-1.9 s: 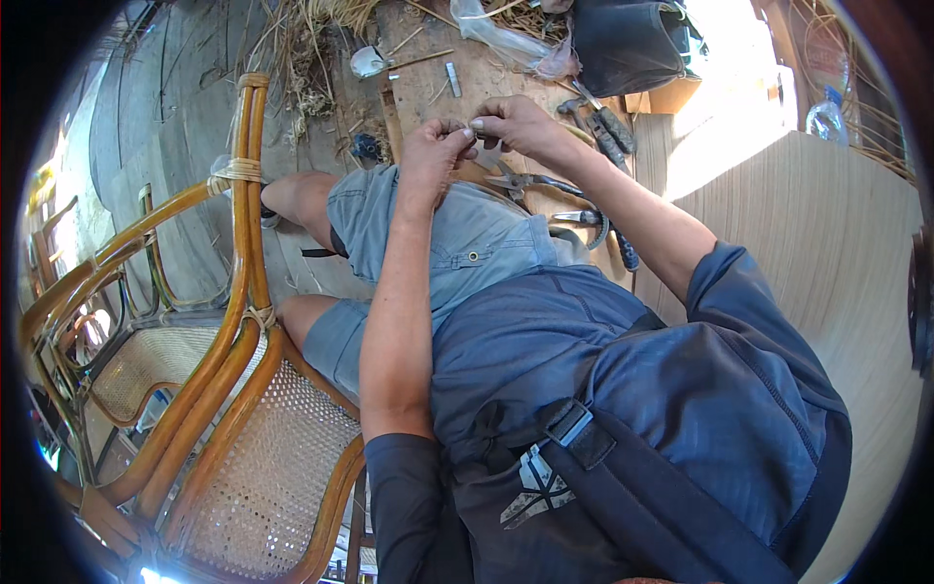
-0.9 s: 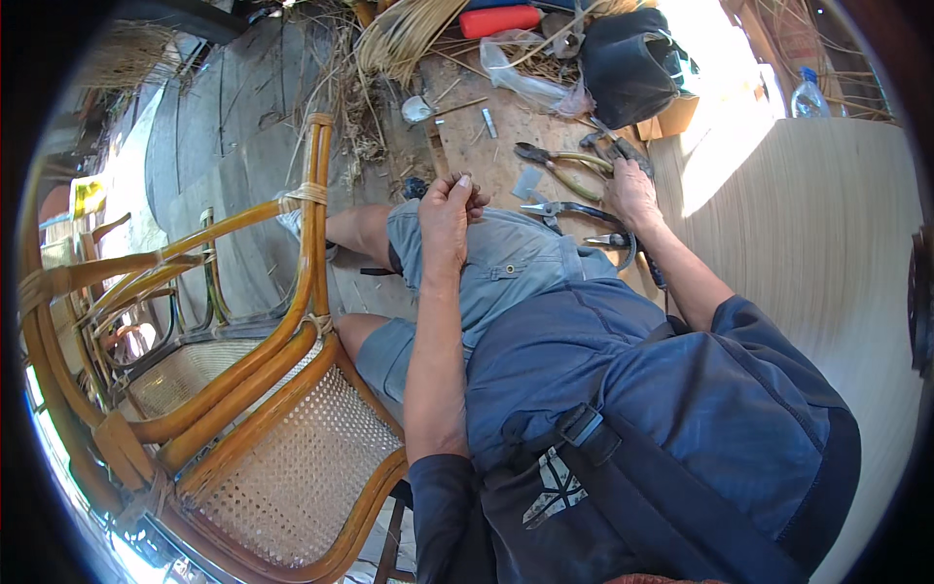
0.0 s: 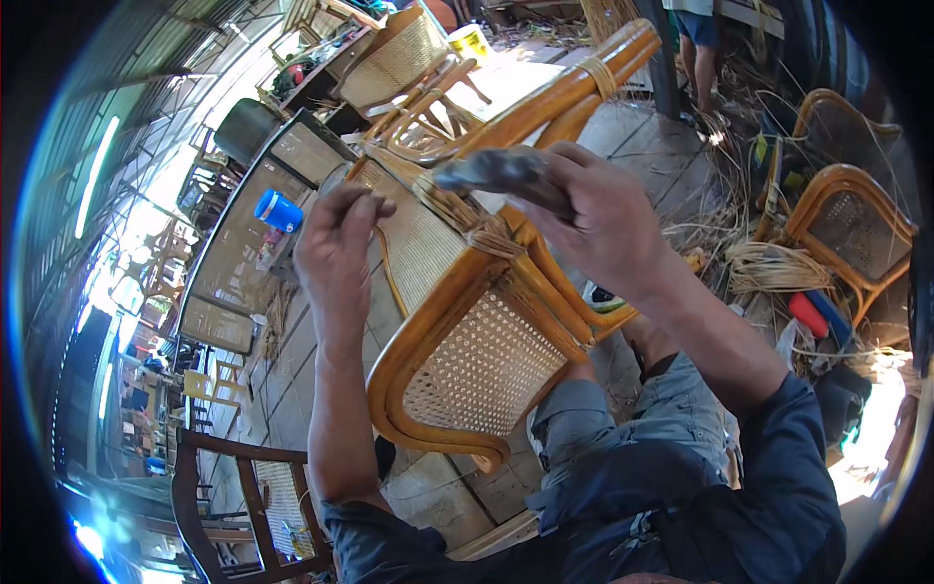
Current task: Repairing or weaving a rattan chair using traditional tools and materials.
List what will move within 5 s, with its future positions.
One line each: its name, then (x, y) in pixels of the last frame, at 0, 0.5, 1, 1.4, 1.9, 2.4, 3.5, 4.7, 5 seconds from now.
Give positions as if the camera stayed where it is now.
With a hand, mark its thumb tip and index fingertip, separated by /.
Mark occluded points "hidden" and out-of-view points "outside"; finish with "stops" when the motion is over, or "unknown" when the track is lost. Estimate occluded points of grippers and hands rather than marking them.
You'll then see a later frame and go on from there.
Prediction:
rattan bench chair with woven cane back: (474, 277) (474, 277) (481, 280) (479, 277) (461, 279) (454, 272) (448, 253) (451, 263) (452, 265)
claw hammer with dark handle: (518, 175) (471, 197) (477, 195) (520, 187) (665, 327) (512, 276) (510, 267) (540, 252) (536, 254)
left hand: (361, 201)/(361, 187) (417, 168)/(421, 158) (441, 193)/(444, 175) (443, 207)/(444, 192) (451, 208)/(451, 198) (445, 212)/(444, 205) (446, 219)/(445, 210) (449, 223)/(451, 206) (446, 227)/(452, 209)
right hand: (527, 209)/(515, 172) (487, 214)/(488, 200) (491, 219)/(494, 204) (518, 216)/(520, 204) (642, 369)/(636, 366) (516, 285)/(493, 219) (516, 262)/(481, 210) (547, 320)/(550, 304) (547, 321)/(548, 308)

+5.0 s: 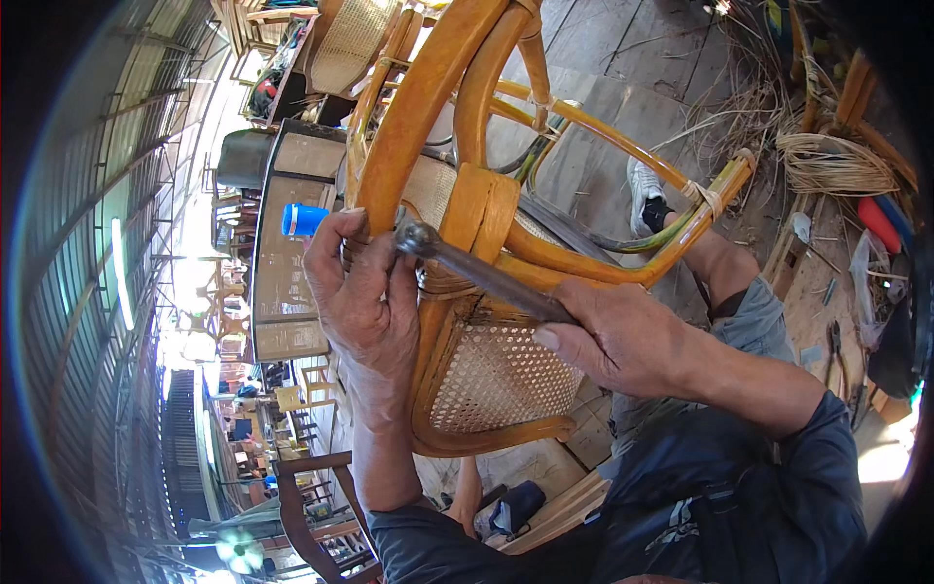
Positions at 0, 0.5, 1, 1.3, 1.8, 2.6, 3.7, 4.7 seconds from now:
rattan bench chair with woven cane back: (474, 234) (466, 242) (457, 256) (465, 254) (470, 273) (467, 272) (473, 273) (454, 262)
claw hammer with dark handle: (504, 286) (583, 261) (641, 320) (587, 281) (539, 283) (542, 290) (519, 314) (805, 368)
left hand: (407, 255)/(400, 237) (413, 249)/(400, 224) (321, 224)/(329, 197) (370, 217)/(355, 186) (383, 222)/(359, 187) (386, 217)/(363, 181) (384, 214)/(362, 183) (418, 306)/(411, 288)
right hand: (554, 343)/(560, 315) (604, 321)/(613, 307) (654, 384)/(651, 368) (623, 372)/(619, 332) (593, 379)/(601, 349) (579, 377)/(589, 352) (551, 373)/(554, 380) (812, 396)/(822, 393)

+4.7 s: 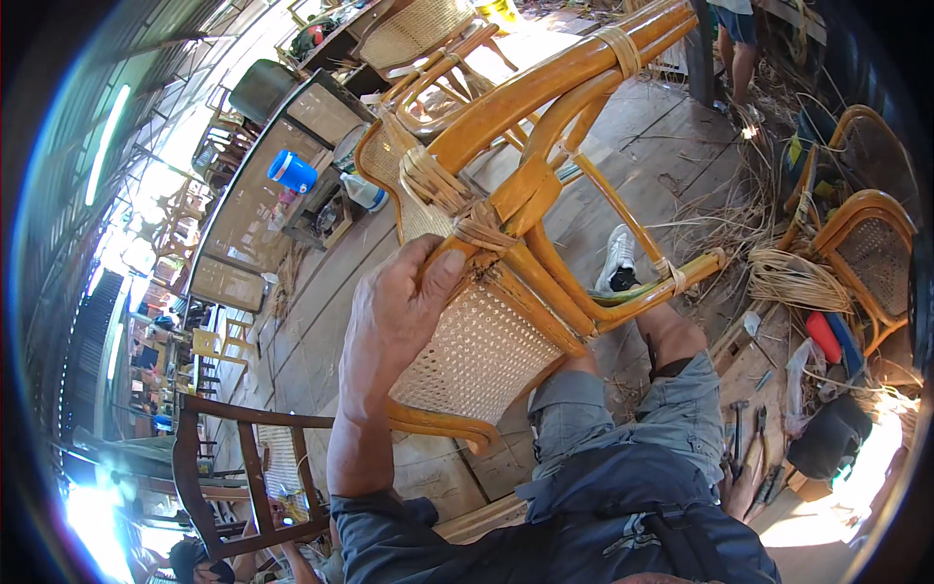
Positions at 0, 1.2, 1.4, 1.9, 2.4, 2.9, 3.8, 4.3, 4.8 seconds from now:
rattan bench chair with woven cane back: (496, 234) (467, 244) (474, 226) (506, 164) (456, 229) (435, 286) (490, 230) (494, 216) (468, 262)
left hand: (459, 255)/(439, 245) (327, 422)/(335, 399) (322, 418)/(335, 393) (250, 326)/(271, 322) (257, 325)/(261, 319) (271, 367)/(292, 350) (295, 361)/(294, 349) (269, 384)/(298, 354) (346, 402)/(362, 370)
right hand: (730, 469)/(740, 468) (512, 53)/(508, 17) (570, 11)/(611, 21) (697, 113)/(684, 58) (665, 348)/(648, 288) (605, 399)/(609, 351) (604, 401)/(616, 361) (609, 416)/(616, 386) (614, 377)/(614, 373)

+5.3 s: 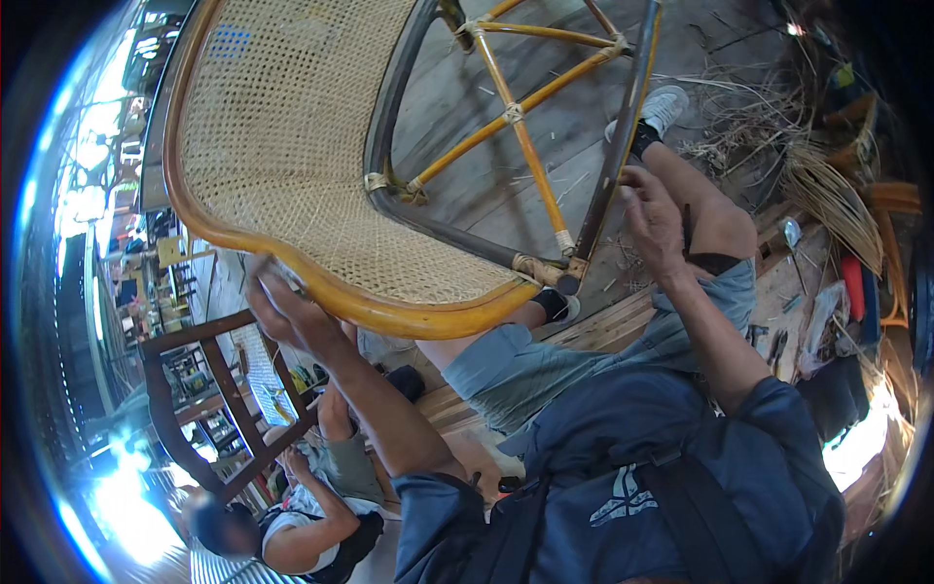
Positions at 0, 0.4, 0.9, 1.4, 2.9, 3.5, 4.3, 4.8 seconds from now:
rattan bench chair with woven cane back: (394, 131) (399, 134) (396, 131) (398, 122) (391, 120) (392, 119) (393, 132) (398, 111)
left hand: (262, 276)/(255, 263) (260, 219)/(255, 227) (262, 225)/(271, 225) (263, 225)/(272, 219) (262, 218)/(274, 218) (258, 220)/(273, 225) (256, 220)/(272, 226) (289, 253)/(315, 218)
right hand: (619, 196)/(618, 177) (496, 247)/(513, 252) (496, 249)/(526, 262) (496, 248)/(528, 262) (470, 249)/(495, 260) (470, 249)/(495, 260) (469, 250)/(495, 260) (529, 224)/(534, 202)

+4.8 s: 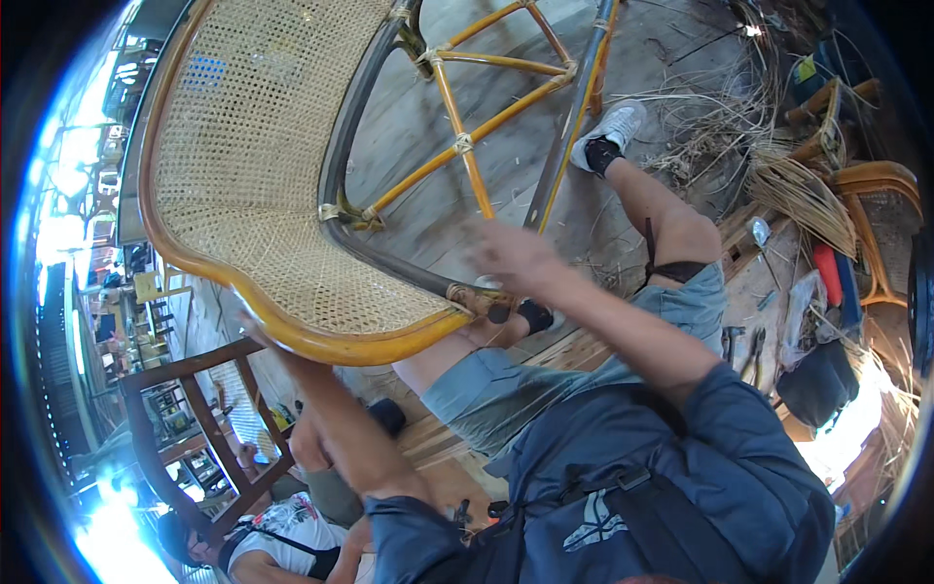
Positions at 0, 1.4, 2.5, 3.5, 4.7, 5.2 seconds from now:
rattan bench chair with woven cane back: (350, 146) outside stops
long thin rattan strip: hidden hidden hidden hidden (607, 253) (505, 294)
left hand: (246, 293)/(271, 258) (791, 403)/(824, 381) (578, 303)/(577, 302) (595, 248)/(590, 245) (368, 482)/(372, 485) (374, 522)/(383, 533)
right hand: (481, 252)/(485, 229) (797, 285)/(785, 288) (701, 157)/(695, 167) (703, 145)/(698, 145) (683, 176)/(679, 169) (577, 210)/(571, 218)

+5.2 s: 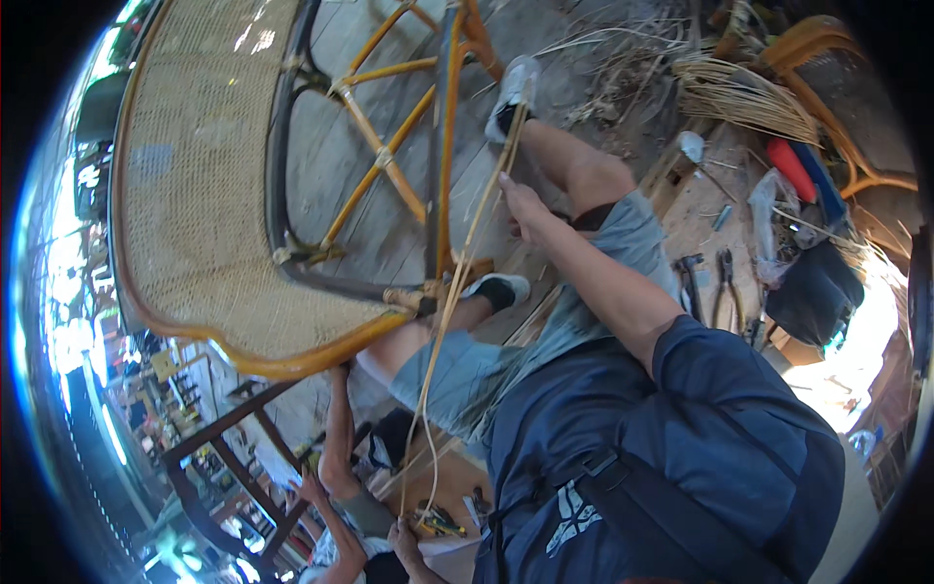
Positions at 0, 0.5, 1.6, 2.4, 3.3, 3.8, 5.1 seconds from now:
long thin rattan strip: (458, 280) (458, 325) (481, 319) hidden hidden hidden hidden
left hand: (398, 516)/(410, 526) (423, 531)/(436, 536) (289, 554)/(294, 549) (552, 195)/(546, 186) (669, 100)/(652, 92) (653, 209)/(662, 186) (637, 212)/(646, 191)
right hand: (503, 184)/(502, 193) (501, 194)/(497, 197) (538, 164)/(535, 173) (557, 257)/(550, 264) (627, 95)/(618, 95) (629, 107)/(623, 111) (623, 150)/(624, 152)

